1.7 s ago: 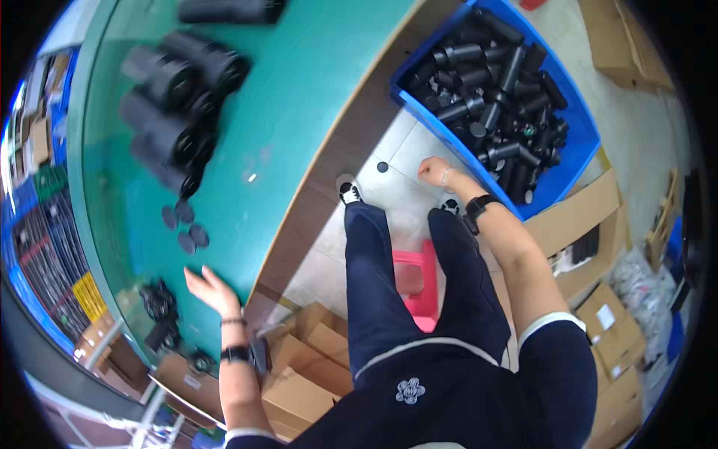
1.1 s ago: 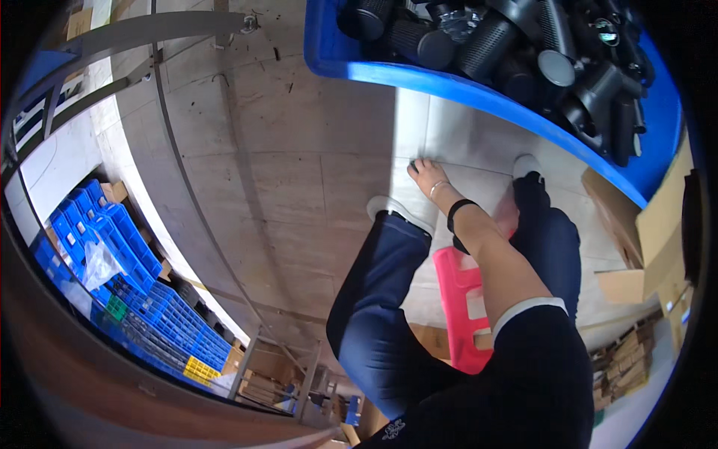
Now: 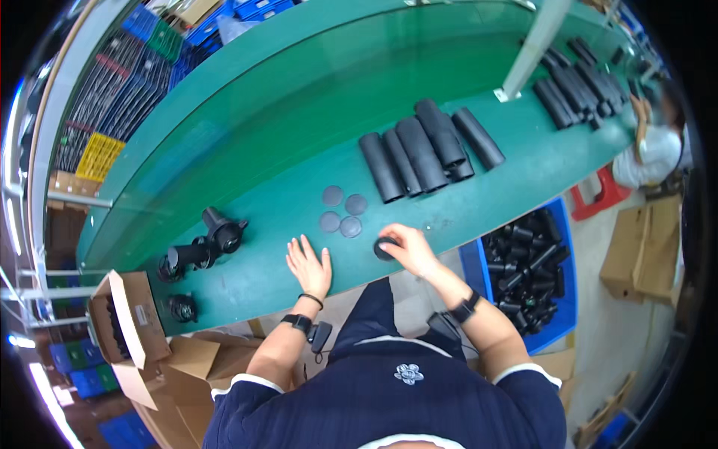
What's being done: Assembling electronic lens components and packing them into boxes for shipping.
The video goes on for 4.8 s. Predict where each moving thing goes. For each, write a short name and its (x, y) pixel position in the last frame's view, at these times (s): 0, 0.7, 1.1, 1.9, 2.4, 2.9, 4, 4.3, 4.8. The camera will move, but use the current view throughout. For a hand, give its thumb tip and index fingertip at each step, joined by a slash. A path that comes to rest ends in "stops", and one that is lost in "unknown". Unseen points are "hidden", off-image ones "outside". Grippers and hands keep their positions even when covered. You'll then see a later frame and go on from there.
round dark lens cap: (385, 248) (325, 230) stops
black capped plastic tube: (440, 132) (436, 136) (444, 167) (398, 204) (397, 200) (392, 202) stops
left hand: (321, 254)/(300, 239) (322, 230)/(300, 213) (437, 164)/(411, 136) (413, 223)/(392, 188) (411, 211)/(396, 185) (409, 221)/(391, 191) (411, 225)/(393, 191) (411, 225)/(392, 193) (412, 225)/(394, 197)
right hand: (382, 248)/(381, 239) (437, 140)/(451, 131) (460, 191)/(454, 159) (411, 193)/(395, 187) (409, 203)/(392, 185) (404, 207)/(387, 191) (408, 227)/(390, 186) (401, 228)/(392, 187) (408, 228)/(393, 195)

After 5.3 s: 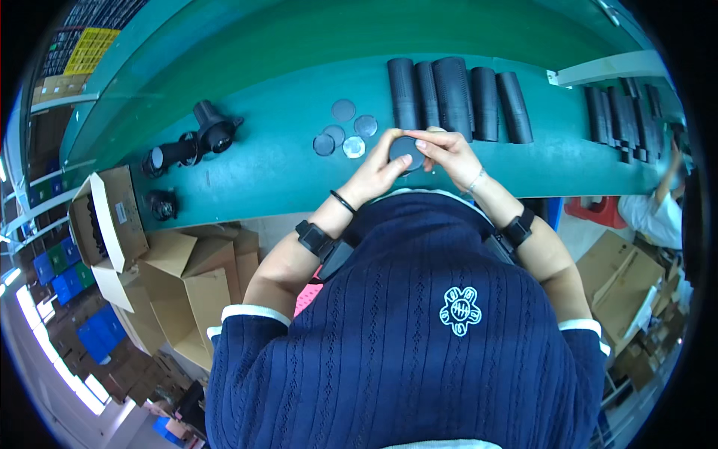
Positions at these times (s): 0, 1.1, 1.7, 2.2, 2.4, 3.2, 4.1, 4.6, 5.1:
black capped plastic tube: (406, 154) (532, 25) (553, 30) stops
black capped plastic tube: (452, 95) (469, 98) (447, 135) (404, 162) (396, 162) (405, 153) (544, 21) stops
black capped plastic tube: (403, 93) (403, 93) (403, 93) (403, 93) (403, 93) (403, 93) (405, 117) (397, 147) (381, 145)
left hand: (410, 158)/(410, 136) (460, 94)/(420, 53) (444, 169)/(436, 121) (405, 170)/(397, 138) (393, 157)/(397, 139) (349, 137)/(389, 121) (411, 148)/(398, 105) (409, 160)/(399, 125) (397, 150)/(392, 131)
right hand: (419, 144)/(407, 133) (524, 50)/(541, 34) (451, 128)/(429, 112) (423, 148)/(408, 142) (411, 144)/(395, 137) (442, 182)/(418, 133) (466, 53)/(457, 49) (417, 136)/(406, 131) (396, 133)/(391, 130)

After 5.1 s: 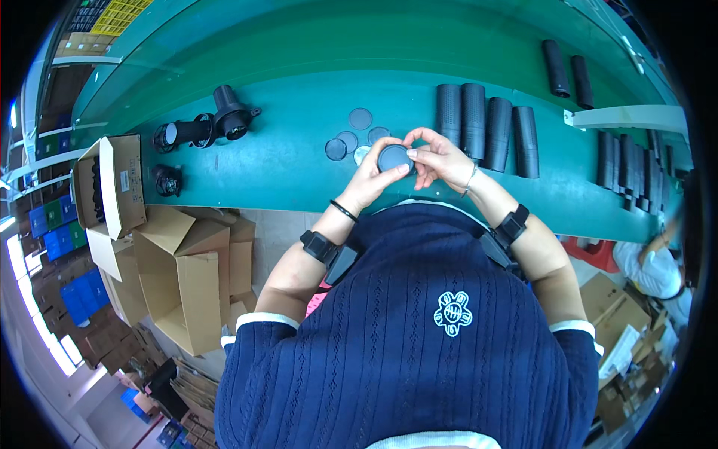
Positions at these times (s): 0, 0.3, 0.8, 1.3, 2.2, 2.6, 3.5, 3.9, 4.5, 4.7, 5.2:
black capped plastic tube: (394, 161) (401, 139) (531, 48) (510, 48) stops
black capped plastic tube: (449, 113) (449, 113) (440, 127) (427, 141) (410, 145) (412, 137) (425, 139) (423, 141) (426, 147) (431, 142) (435, 145)
left hand: (407, 166)/(405, 147) (368, 122)/(389, 117) (454, 120)/(420, 80) (429, 160)/(427, 120) (416, 142)/(409, 120) (416, 128)/(417, 113) (434, 158)/(427, 123) (428, 159)/(425, 119) (438, 157)/(436, 117) (442, 159)/(437, 122) (437, 153)/(437, 127)
right hand: (409, 150)/(404, 145) (421, 177)/(413, 132) (522, 73)/(540, 57) (447, 117)/(434, 112) (421, 136)/(423, 134) (427, 124)/(421, 118) (425, 158)/(428, 121) (424, 161)/(426, 119) (438, 156)/(434, 119) (447, 142)/(442, 118) (440, 148)/(431, 121)

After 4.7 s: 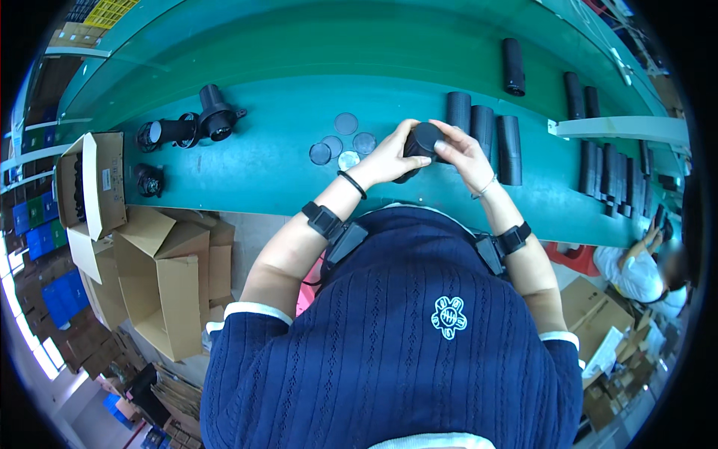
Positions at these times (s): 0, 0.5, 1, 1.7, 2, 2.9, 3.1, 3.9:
left hand: (429, 165)/(425, 128) (425, 159)/(426, 133) (421, 178)/(415, 136) (425, 160)/(420, 124) (422, 157)/(417, 125) (424, 170)/(416, 135) (424, 164)/(418, 130) (421, 177)/(417, 139)
right hand: (436, 148)/(431, 124) (428, 153)/(420, 127) (424, 177)/(414, 133) (417, 160)/(427, 119) (415, 157)/(423, 114) (430, 165)/(424, 129) (433, 157)/(425, 129) (414, 181)/(418, 135)

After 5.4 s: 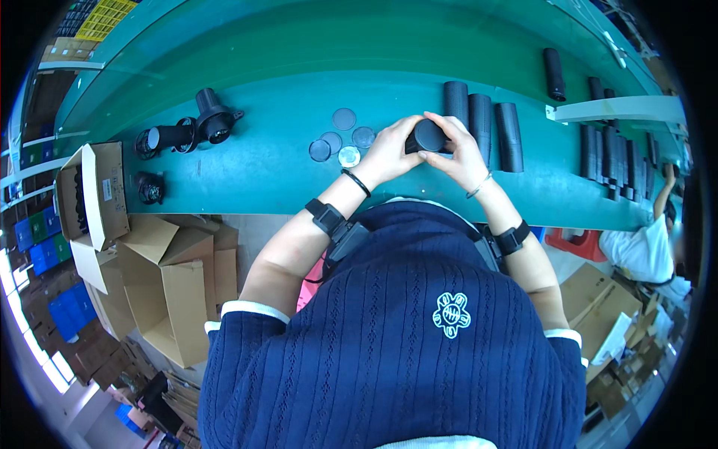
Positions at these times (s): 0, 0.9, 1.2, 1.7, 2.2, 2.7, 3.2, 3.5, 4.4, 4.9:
black capped plastic tube: (425, 138) (402, 137) (412, 137) (416, 147) (423, 149) (418, 150) (424, 152) (432, 138) (428, 137) (399, 139)
left hand: (427, 154)/(423, 119) (398, 130)/(399, 114) (420, 158)/(410, 116) (423, 164)/(416, 127) (430, 172)/(423, 128) (423, 168)/(416, 132) (432, 170)/(422, 133) (438, 163)/(429, 121) (431, 155)/(426, 119) (417, 156)/(430, 128)
right hand: (422, 158)/(427, 116) (416, 148)/(411, 116) (418, 153)/(412, 113) (423, 165)/(420, 123) (426, 166)/(424, 130) (417, 166)/(419, 124) (430, 169)/(423, 129) (438, 156)/(440, 121) (426, 152)/(430, 113) (439, 158)/(438, 132)

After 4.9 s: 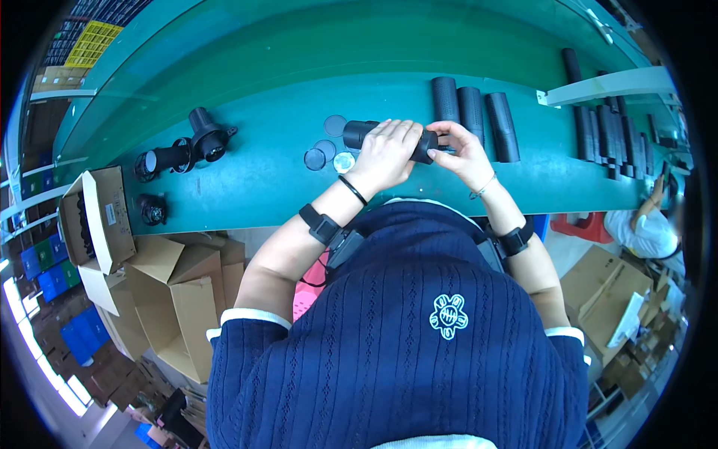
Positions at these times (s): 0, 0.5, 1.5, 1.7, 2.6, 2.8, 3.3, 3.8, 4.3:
black capped plastic tube: (389, 140) (408, 145) (406, 148) (406, 150) (400, 148) (400, 149) (401, 140) (400, 139) (415, 133)
left hand: (409, 156)/(419, 126) (419, 159)/(404, 119) (414, 171)/(403, 132) (414, 169)/(404, 129) (411, 169)/(403, 126) (412, 166)/(400, 125) (411, 158)/(401, 120) (409, 157)/(400, 121) (421, 157)/(418, 117)
right hand: (430, 156)/(428, 130) (417, 156)/(415, 117) (415, 166)/(404, 127) (420, 156)/(405, 125) (403, 168)/(405, 124) (403, 168)/(404, 123) (403, 162)/(405, 118) (399, 162)/(403, 116) (412, 154)/(419, 119)

